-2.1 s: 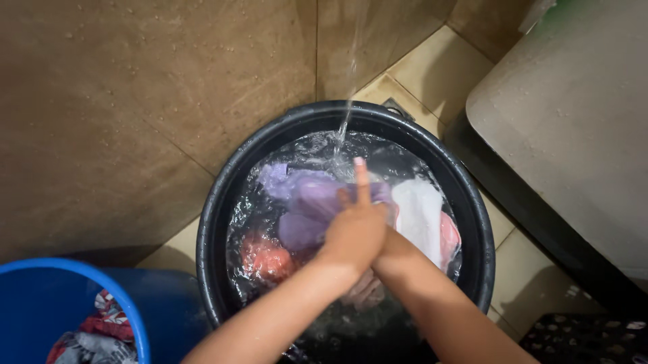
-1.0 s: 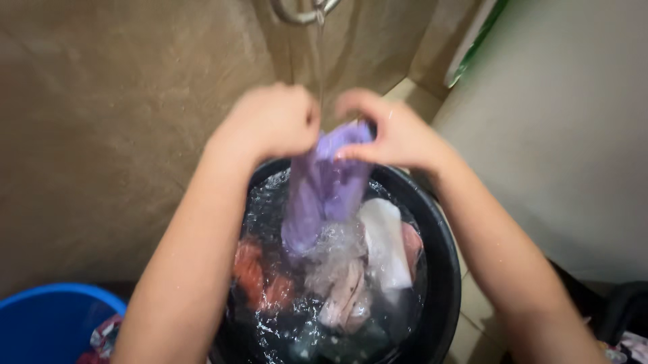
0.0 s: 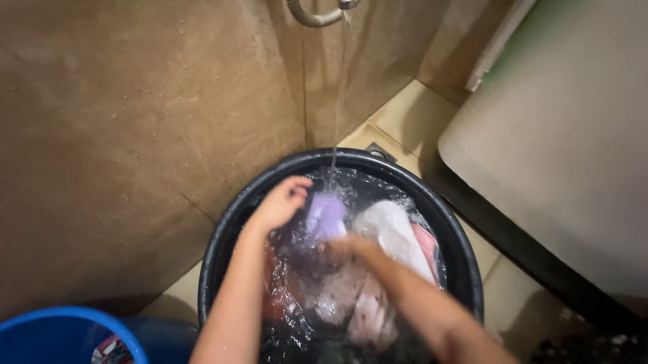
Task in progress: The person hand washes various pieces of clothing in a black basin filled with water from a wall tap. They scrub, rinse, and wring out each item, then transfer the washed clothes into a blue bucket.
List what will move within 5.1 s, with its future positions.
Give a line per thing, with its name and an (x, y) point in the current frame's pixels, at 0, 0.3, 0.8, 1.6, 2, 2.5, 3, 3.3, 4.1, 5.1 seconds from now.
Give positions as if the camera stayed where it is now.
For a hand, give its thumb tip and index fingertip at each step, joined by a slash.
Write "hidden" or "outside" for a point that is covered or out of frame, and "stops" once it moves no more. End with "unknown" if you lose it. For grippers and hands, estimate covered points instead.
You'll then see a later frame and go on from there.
purple cloth: (324, 220) (342, 186) (343, 158) (332, 146) (304, 137) (337, 189) (620, 262) outside hidden hidden
small cream-white cloth: (392, 266) (392, 266) (392, 266) (392, 266) (392, 266) (392, 266) (392, 266) (392, 266) (392, 266) (333, 233)
left hand: (300, 198)/(307, 182) (298, 144)/(272, 116) (347, 154)/(336, 132) (300, 100)/(310, 100) (290, 114)/(303, 108) (357, 179)/(340, 192) (453, 179)/(437, 188) (428, 243)/(410, 230) (268, 256)/(255, 231) (313, 262)/(312, 259)
right hand: (325, 255)/(323, 251) (311, 77)/(314, 95) (399, 133)/(399, 144) (366, 127)/(336, 131) (303, 102)/(309, 98) (311, 261)/(310, 251) (600, 283)/(604, 248) outside (304, 277)/(298, 249) (335, 210)/(335, 210)

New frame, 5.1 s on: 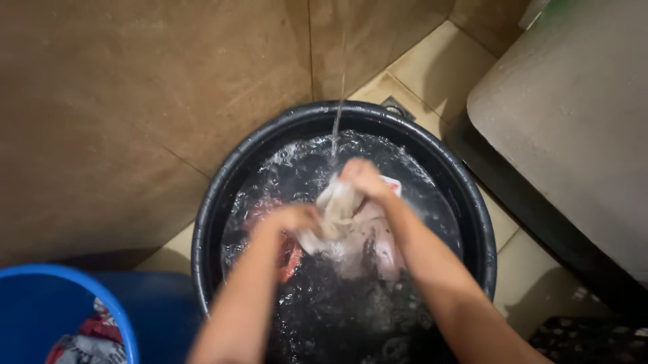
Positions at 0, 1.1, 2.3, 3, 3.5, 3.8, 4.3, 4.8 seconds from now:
small cream-white cloth: (334, 210) (342, 194) (453, 80) (451, 72) (508, 25) (444, 102) outside hidden
white cloth with pink patch: (388, 188) (388, 188) (388, 188) (388, 188) (388, 188) (388, 188) (388, 188) (341, 208)
left hand: (316, 227)/(315, 224) (293, 174)/(306, 174) (371, 77)/(347, 56) (345, 40)/(328, 37) (269, 53)/(302, 64) (312, 67)/(321, 84) (347, 171)/(336, 159) (342, 223)/(332, 198)
right hand: (343, 174)/(343, 174) (295, 177)/(297, 179) (396, 53)/(372, 55) (417, 49)/(395, 68) (410, 2)/(378, 43) (316, 71)/(319, 105) (534, 160)/(552, 194) (472, 259)/(487, 238)

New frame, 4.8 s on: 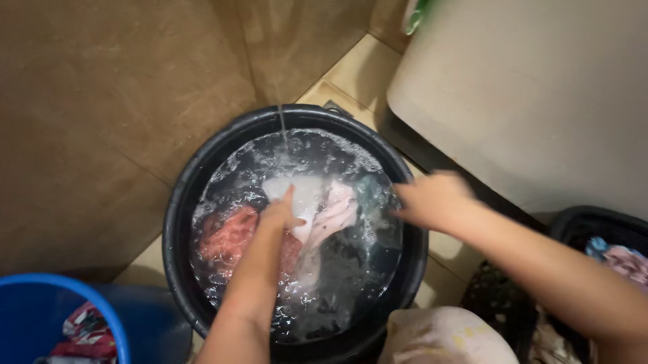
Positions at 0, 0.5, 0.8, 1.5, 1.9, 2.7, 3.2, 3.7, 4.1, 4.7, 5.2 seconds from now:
white cloth with pink patch: (301, 200) (257, 210) (278, 220) (300, 180) (289, 175) (253, 64) (276, 123) (285, 198) (284, 100) (262, 111) (551, 229)
left hand: (304, 214)/(293, 194) (234, 191)/(225, 177) (249, 203)/(231, 209) (299, 177)/(283, 171) (300, 193)/(278, 169) (196, 69)/(238, 52) (267, 103)/(279, 104) (264, 186)/(278, 190) (268, 80)/(262, 82) (270, 87)/(286, 82) (354, 156)/(350, 160)
right hand: (401, 217)/(412, 200) (268, 211)/(283, 201) (287, 202)/(297, 186) (308, 163)/(317, 161) (285, 150)/(287, 146) (237, 64)/(260, 52) (276, 121)/(275, 108) (292, 189)/(285, 190) (307, 97)/(291, 100) (254, 122)/(260, 118) (487, 175)/(497, 173)

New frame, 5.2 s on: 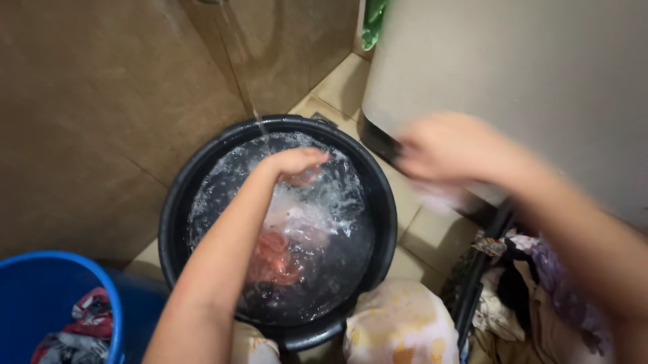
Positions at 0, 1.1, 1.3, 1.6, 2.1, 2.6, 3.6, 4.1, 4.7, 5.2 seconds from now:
pale pink dotted garment: (297, 217) (250, 207) (246, 210) (247, 153) (258, 201) (263, 188) (248, 89) (228, 76) (245, 88) (253, 82)
left hand: (324, 157)/(324, 161) (236, 212)/(230, 210) (214, 200)/(229, 209) (229, 169)/(243, 174) (251, 189)/(266, 192) (244, 188)/(218, 190) (225, 83)/(226, 54) (194, 70)/(222, 57) (207, 56)/(216, 58) (240, 38)/(240, 29)
right hand: (414, 162)/(424, 161) (246, 209)/(251, 201) (232, 188)/(234, 189) (266, 114)/(266, 116) (263, 187)/(265, 189) (300, 178)/(300, 180) (274, 77)/(256, 79) (246, 51)/(266, 8) (265, 54)/(261, 57) (279, 81)/(254, 85)

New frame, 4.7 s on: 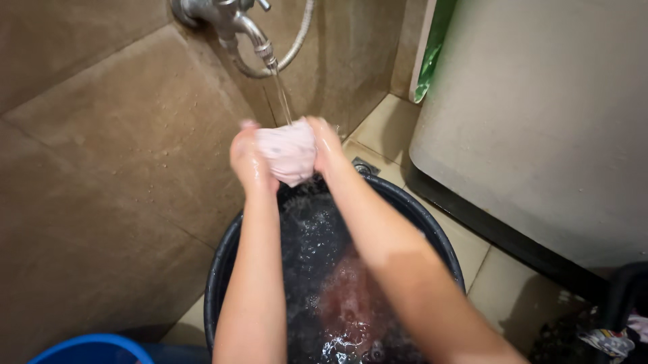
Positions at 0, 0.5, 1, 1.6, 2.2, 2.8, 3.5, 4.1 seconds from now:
pale pink dotted garment: (288, 152) (298, 148) (278, 145) (304, 237) (634, 305) outside hidden hidden
orange cloth: (351, 301) (351, 301) (351, 301) (351, 301) (351, 301) (351, 301) (318, 262) (276, 261)
left hand: (251, 125)/(257, 124) (286, 107)/(285, 98) (253, 126)/(270, 120) (324, 213)/(336, 219) (441, 250)/(434, 228) (287, 246)/(284, 237) (307, 272)/(310, 275) (271, 255)/(288, 252)
right hand: (305, 115)/(300, 117) (323, 143)/(295, 147) (288, 110)/(289, 105) (289, 313)/(289, 303) (576, 268)/(567, 245) (405, 260)/(397, 238) (344, 203)/(348, 205) (278, 238)/(282, 236)

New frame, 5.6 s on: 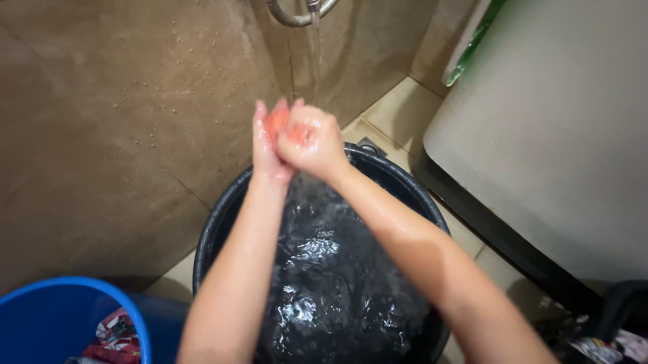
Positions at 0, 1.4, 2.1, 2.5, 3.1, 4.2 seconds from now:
orange cloth: (283, 126) outside hidden hidden hidden hidden
bunch of red, grey and black clothes: (113, 339) (113, 339) (113, 339) (124, 356) outside (331, 230)
left hand: (261, 106)/(286, 107) (445, 293)/(429, 278) outside/(144, 327) outside/(156, 318) (50, 331)/(45, 317) (152, 225)/(147, 217)
right hand: (278, 133)/(288, 133) (630, 350)/(639, 311) (301, 293)/(288, 275) (318, 277)/(306, 260) (280, 284)/(260, 240) (358, 245)/(342, 214)

